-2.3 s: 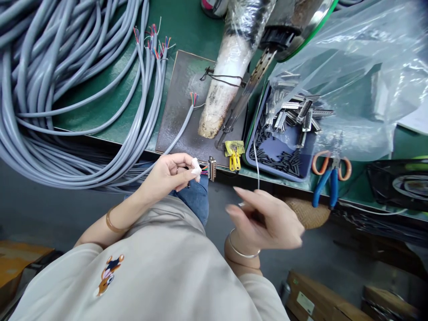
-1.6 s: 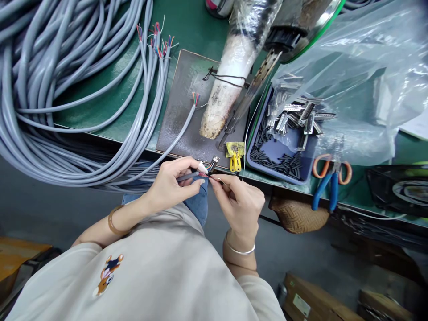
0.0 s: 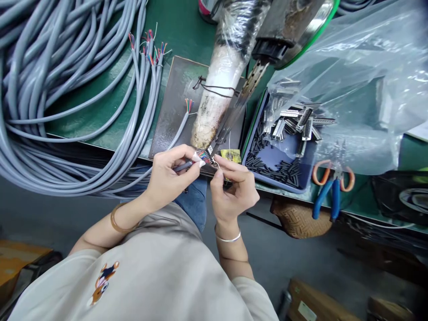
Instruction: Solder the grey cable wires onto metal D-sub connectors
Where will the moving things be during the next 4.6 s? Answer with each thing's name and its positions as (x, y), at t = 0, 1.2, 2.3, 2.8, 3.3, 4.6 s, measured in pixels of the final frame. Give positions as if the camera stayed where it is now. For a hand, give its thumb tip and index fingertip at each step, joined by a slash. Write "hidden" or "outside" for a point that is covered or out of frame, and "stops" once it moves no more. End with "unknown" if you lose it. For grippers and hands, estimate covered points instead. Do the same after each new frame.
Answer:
grey cable with coloured wires: (186, 165) (185, 169) (186, 165) (186, 166) (187, 181) (192, 216)
metal D-sub connector: (211, 157) (209, 162) (211, 154) (210, 158) (211, 181) (215, 224)
thin silver solder wire: (229, 144) (226, 146) hidden (227, 143) (247, 160) hidden
left hand: (201, 164)/(197, 167) (207, 168)/(199, 168) (201, 162)/(196, 166) (200, 164)/(197, 166) (199, 188)/(195, 180) (200, 227)/(188, 231)
right hand: (215, 170)/(215, 176) (215, 171)/(216, 174) (211, 168)/(212, 171) (208, 170)/(210, 175) (225, 191)/(219, 184) unknown

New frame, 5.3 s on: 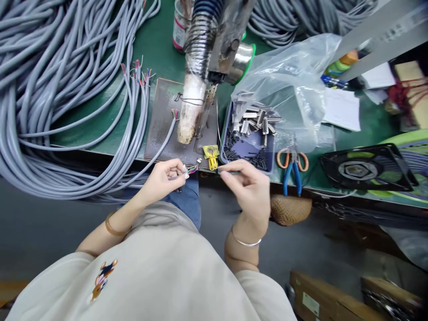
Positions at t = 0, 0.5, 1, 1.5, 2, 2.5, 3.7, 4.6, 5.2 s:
grey cable with coloured wires: (178, 173) (180, 178) (180, 179) (175, 173) (176, 173) (178, 167) (175, 160) (174, 160) (177, 163)
metal D-sub connector: (199, 163) (202, 165) (198, 169) (193, 166) (196, 166) (192, 160) (197, 151) (195, 147) (194, 152)
thin silver solder wire: hidden (209, 139) (207, 141) (210, 147) (216, 164) (211, 143) (212, 133) (208, 136) (206, 138)
small black heat-shrink sleeve: (218, 170) (198, 169) hidden hidden hidden hidden hidden hidden hidden
left hand: (190, 180)/(184, 176) (187, 180)/(185, 180) (189, 184)/(184, 169) (187, 173)/(180, 174) (189, 174)/(191, 174) (190, 168)/(181, 165) (187, 156)/(185, 159) (187, 154)/(184, 158) (187, 159)/(186, 162)
right hand: (224, 168)/(222, 168) (201, 166)/(198, 173) (196, 174)/(195, 161) (193, 171)/(191, 163) (220, 167)/(214, 159) (211, 170)/(213, 171) (198, 158)/(198, 161) (195, 155)/(195, 156) (197, 161)/(197, 163)

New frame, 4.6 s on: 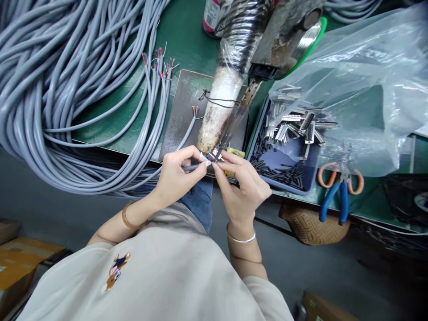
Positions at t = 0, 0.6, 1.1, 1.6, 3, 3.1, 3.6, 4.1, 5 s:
grey cable with coloured wires: (191, 168) (193, 171) (194, 171) (193, 166) (197, 175) (196, 181) (194, 191) (182, 182) hidden
metal D-sub connector: (216, 156) (215, 161) (212, 161) (218, 158) (214, 163) (213, 166) (215, 189) hidden hidden
grey cable with coloured wires: (190, 128) (190, 128) (190, 128) (190, 128) (190, 128) (190, 128) (190, 128) (190, 128) (186, 180)
thin silver solder wire: (235, 144) (231, 146) hidden hidden hidden hidden (231, 165) (281, 192) (233, 163)
left hand: (206, 163)/(202, 167) (205, 167)/(203, 171) (205, 168)/(202, 171) (207, 162)/(203, 165) (207, 174)/(209, 169) (208, 177)/(213, 173) (206, 189)/(211, 190) (194, 181)/(191, 175) (199, 183)/(200, 182)
right hand: (215, 165)/(215, 167) (217, 171)/(217, 175) (230, 174)/(233, 171) (219, 167)/(219, 169) (221, 173)/(219, 178) (221, 174)/(221, 178) (231, 180)/(235, 181) (303, 286)/(271, 226) (202, 190)/(199, 185)

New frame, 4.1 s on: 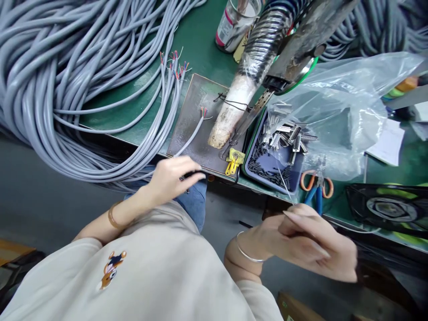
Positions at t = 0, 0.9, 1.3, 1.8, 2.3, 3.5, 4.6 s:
grey cable with coloured wires: (199, 126) (194, 173) (194, 179) (195, 177) (199, 182) (200, 182) (191, 175)
thin silver solder wire: (284, 183) (241, 159) (243, 151) (235, 168) (243, 154) (239, 158) (255, 159)
left hand: (202, 174)/(198, 170) (208, 176)/(208, 175) (206, 178)/(207, 181) (215, 177)/(206, 181) (220, 186)/(209, 186) (217, 181)/(208, 182) (201, 171)/(194, 177)
right hand: (305, 255)/(272, 214) (210, 182)/(208, 178) (217, 176)/(215, 178) (208, 184)/(204, 187) (216, 179)/(212, 179) (227, 180)/(224, 183) (266, 184)/(249, 181)

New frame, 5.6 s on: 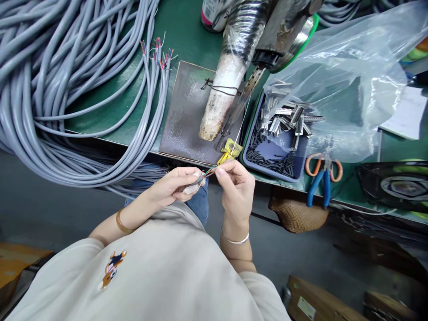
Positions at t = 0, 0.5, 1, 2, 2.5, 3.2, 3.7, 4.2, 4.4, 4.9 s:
grey cable with coloured wires: (195, 183) (193, 177) (191, 174) (193, 174) (193, 169) (191, 179) (199, 193) (185, 175) (180, 171) (201, 176)
metal D-sub connector: hidden hidden hidden hidden hidden hidden hidden hidden (298, 130) (241, 184)
thin silver solder wire: (235, 147) (235, 150) (235, 151) (235, 150) (242, 149) (242, 152) (273, 163) (261, 152) (257, 148) (247, 138)
left hand: (206, 175)/(201, 186) (206, 174)/(199, 179) (205, 171)/(198, 178) (212, 177)/(202, 172) (214, 173)/(199, 173) (212, 183)/(204, 180) (218, 197)/(216, 203) (202, 179)/(192, 179) (194, 174)/(186, 172) (217, 179)/(207, 180)
right hand: (217, 165)/(215, 174) (214, 171)/(213, 173) (209, 174)/(207, 177) (212, 173)/(212, 180) (225, 172)/(223, 173) (234, 181)/(227, 171) (275, 189)/(278, 173) (295, 131)/(291, 135) (293, 137)/(292, 139) (245, 176)/(253, 182)

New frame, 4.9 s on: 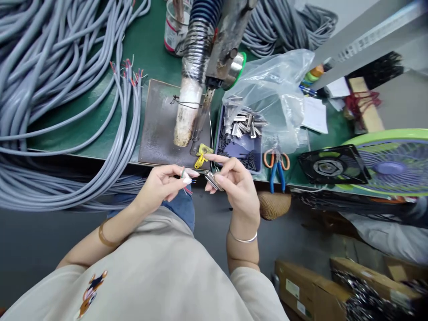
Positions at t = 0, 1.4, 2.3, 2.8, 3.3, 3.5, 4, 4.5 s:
grey cable with coloured wires: (180, 179) (179, 179) (175, 163) stops
metal D-sub connector: (213, 181) (194, 180) (195, 160) (197, 157) stops
left hand: (193, 179)/(186, 182) (194, 179)/(187, 181) (193, 163)/(183, 165) (192, 160)/(181, 163) (192, 162)/(183, 163) (193, 161)/(183, 163) (197, 158)/(184, 162) (195, 160)/(184, 162)
right hand: (215, 174)/(223, 178) (194, 178)/(199, 182) (197, 168)/(199, 171) (198, 164)/(200, 167) stops

